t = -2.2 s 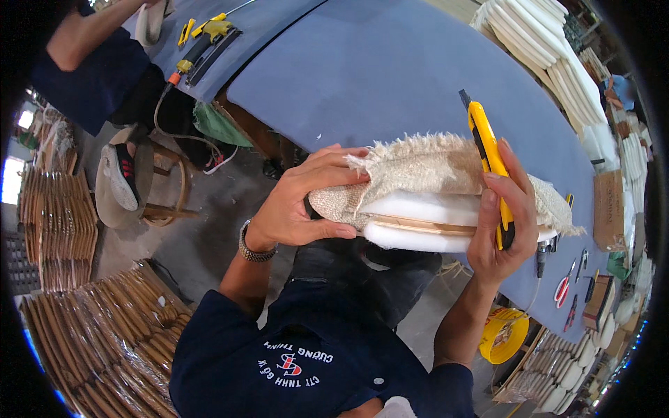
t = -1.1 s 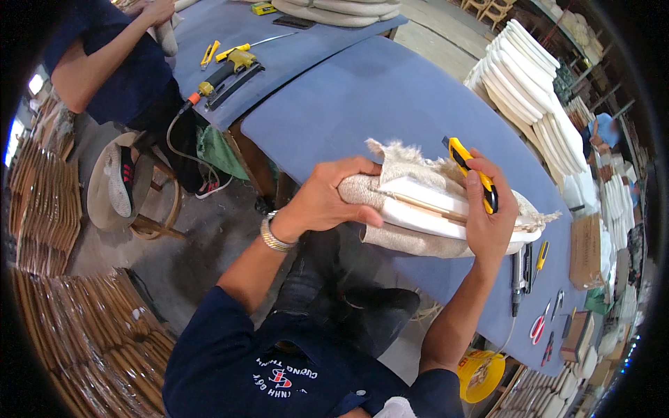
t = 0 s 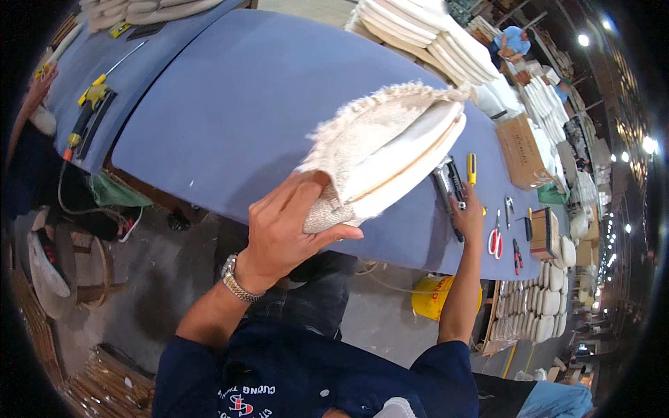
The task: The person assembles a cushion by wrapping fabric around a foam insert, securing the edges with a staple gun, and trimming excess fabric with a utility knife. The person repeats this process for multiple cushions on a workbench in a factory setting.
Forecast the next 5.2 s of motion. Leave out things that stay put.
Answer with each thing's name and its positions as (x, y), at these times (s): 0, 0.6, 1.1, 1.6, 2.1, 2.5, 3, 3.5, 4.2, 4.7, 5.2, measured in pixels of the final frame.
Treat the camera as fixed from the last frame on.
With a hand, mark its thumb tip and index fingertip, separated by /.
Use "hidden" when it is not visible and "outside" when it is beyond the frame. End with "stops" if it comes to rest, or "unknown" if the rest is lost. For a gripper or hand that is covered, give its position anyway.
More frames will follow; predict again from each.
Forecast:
beige fabric-covered cushion: (382, 152) (382, 163) (370, 184) (366, 182) (365, 184) (366, 188) (369, 180) (379, 176) (316, 118) (299, 131) (303, 127)
silver pneumatic staple gun: (451, 190) (499, 227) (439, 284) (425, 279) (423, 282) (413, 276) (402, 279) (412, 299) (419, 214) (446, 186) (456, 197)
left hand: (358, 234)/(328, 184) (362, 226)/(340, 204) (367, 242)/(355, 220) (362, 248)/(354, 225) (362, 249)/(356, 225) (361, 257)/(356, 239) (353, 247)/(345, 222) (354, 245)/(341, 208) (275, 144)/(250, 122) (210, 138)/(231, 132) (221, 140)/(220, 129)
right hand: (457, 200)/(468, 183) (496, 224)/(501, 220) (429, 308)/(460, 260) (422, 301)/(442, 262) (425, 303)/(451, 254) (416, 306)/(433, 253) (415, 293)/(429, 237) (416, 304)/(436, 249) (427, 219)/(432, 188) (443, 190)/(451, 166) (406, 119)/(410, 117)

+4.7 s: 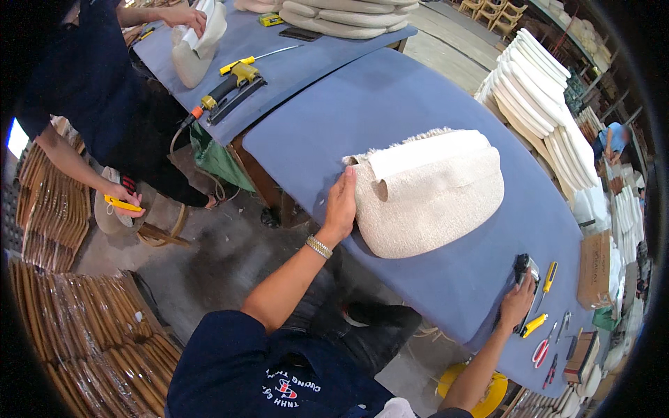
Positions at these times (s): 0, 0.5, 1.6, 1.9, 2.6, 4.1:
beige fabric-covered cushion: (426, 194) (431, 192) (481, 243) (457, 232) (439, 214) (410, 203)
left hand: (347, 168)/(364, 169) (357, 175)/(356, 162) (402, 264)/(405, 267) (421, 200)/(429, 172) (412, 199)/(404, 175) (425, 154)/(408, 159)
right hand: (518, 286)/(532, 267) (511, 210)/(513, 209) (544, 211)/(552, 180) (509, 187)/(514, 172) (477, 230)/(471, 202) (497, 178)/(483, 177)

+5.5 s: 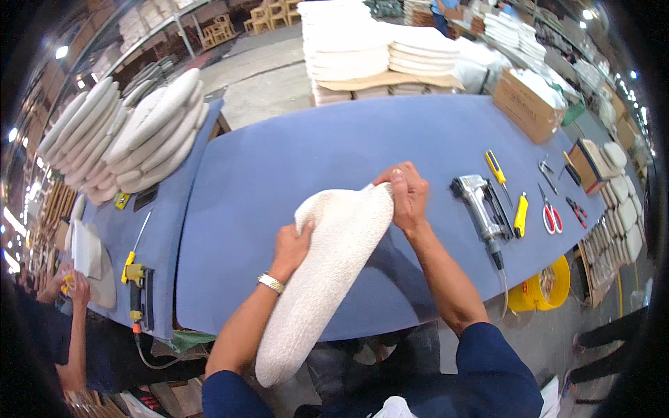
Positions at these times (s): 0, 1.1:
left hand: (314, 224)/(306, 233) (336, 195)/(323, 197)
right hand: (394, 169)/(379, 182) (366, 236)/(362, 229)

